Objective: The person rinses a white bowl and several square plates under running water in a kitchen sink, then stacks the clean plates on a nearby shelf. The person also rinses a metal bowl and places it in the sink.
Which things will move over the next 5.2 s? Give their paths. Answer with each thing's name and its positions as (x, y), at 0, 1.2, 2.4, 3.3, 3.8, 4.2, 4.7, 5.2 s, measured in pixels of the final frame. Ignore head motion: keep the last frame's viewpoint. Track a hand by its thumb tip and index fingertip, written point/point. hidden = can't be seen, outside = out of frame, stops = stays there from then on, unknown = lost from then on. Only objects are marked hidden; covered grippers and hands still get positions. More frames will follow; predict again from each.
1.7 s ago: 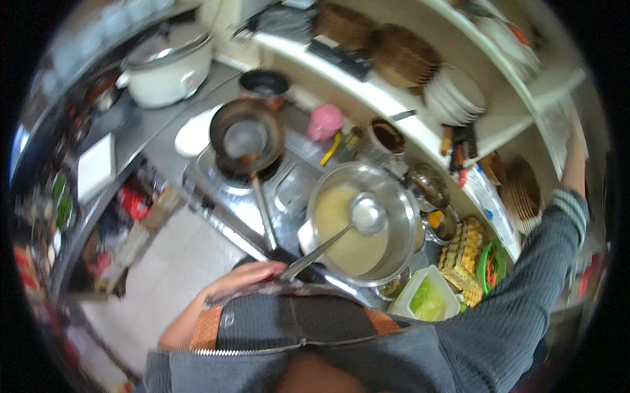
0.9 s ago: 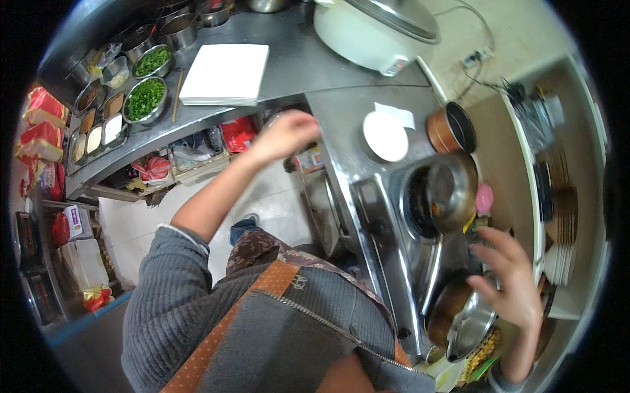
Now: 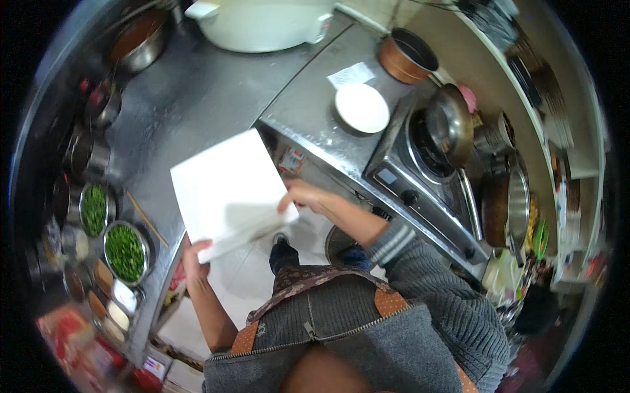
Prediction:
stack of white square plates: (232, 194) (547, 195) hidden hidden hidden hidden hidden hidden
left hand: (209, 244)/(202, 225) (588, 229)/(583, 223) unknown
right hand: (282, 210)/(275, 198) (545, 239)/(535, 225) unknown

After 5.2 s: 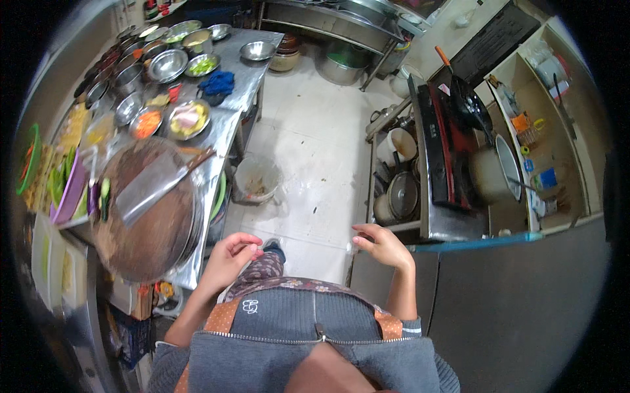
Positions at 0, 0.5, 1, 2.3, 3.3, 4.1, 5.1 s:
stainless steel bowl: hidden hidden outside (405, 14) (405, 13) (364, 7) outside
stack of small white bowls: hidden hidden outside (407, 14) (407, 13) (360, 12) (351, 16)
left hand: (254, 248)/(258, 242) (359, 78)/(359, 80) (352, 32)/(351, 34) (367, 1)/(366, 3) (366, 5)/(365, 6) (361, 19)/(357, 24) (356, 22)/(354, 27)
right hand: (357, 240)/(358, 229) (410, 137)/(408, 139) (392, 40)/(391, 42) (413, 27)/(413, 28) (414, 24)/(415, 24) (368, 23)/(368, 23) (373, 3)/(372, 0)

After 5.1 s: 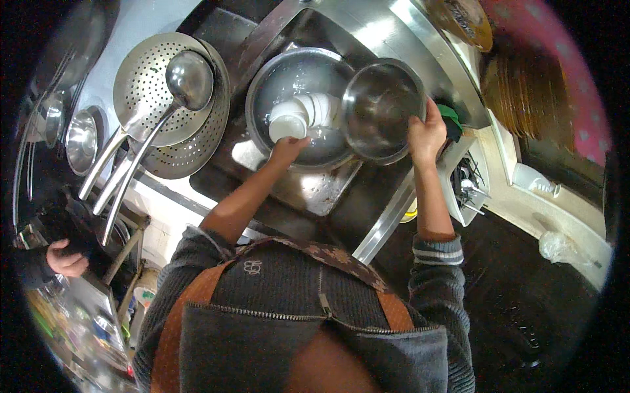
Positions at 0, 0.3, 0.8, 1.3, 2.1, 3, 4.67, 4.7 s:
stainless steel bowl: (384, 110) (349, 118) (317, 83) (313, 81) (342, 66) (326, 98) (472, 181) (472, 181)
stack of small white bowls: (303, 116) hidden hidden hidden (313, 125) stops
left hand: (308, 141)/(302, 142) (317, 142)/(317, 129) (290, 120)/(287, 101) (287, 107)/(279, 82) (309, 88)/(307, 59) (265, 70)/(258, 64) (284, 90)/(282, 79) (285, 92)/(284, 82)
right hand: (411, 113)/(419, 93) (402, 133)/(402, 118) outside (315, 96)/(308, 83) (382, 81)/(386, 64) (355, 131)/(359, 122) outside outside

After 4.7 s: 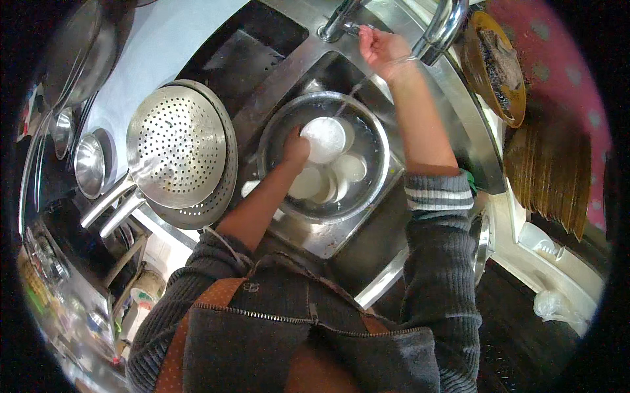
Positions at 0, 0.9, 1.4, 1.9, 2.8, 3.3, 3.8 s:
small white bowl: (322, 140) (333, 114) (333, 127) (294, 192) (297, 205) (346, 227) hidden
small white bowl: hidden hidden hidden (332, 131) (337, 187) (369, 234) (483, 237)
left hand: (302, 138)/(302, 125) (318, 124)/(325, 106) (313, 133)/(319, 106) (273, 199)/(276, 171) (277, 176)/(298, 180) (342, 190)/(374, 201) (296, 170)/(292, 171)
right hand: (375, 30)/(365, 28) (362, 56)/(366, 51) (328, 138)/(326, 136) (321, 144)/(324, 144) (343, 204)/(343, 187) (370, 238)/(372, 220) (488, 248)/(485, 253)

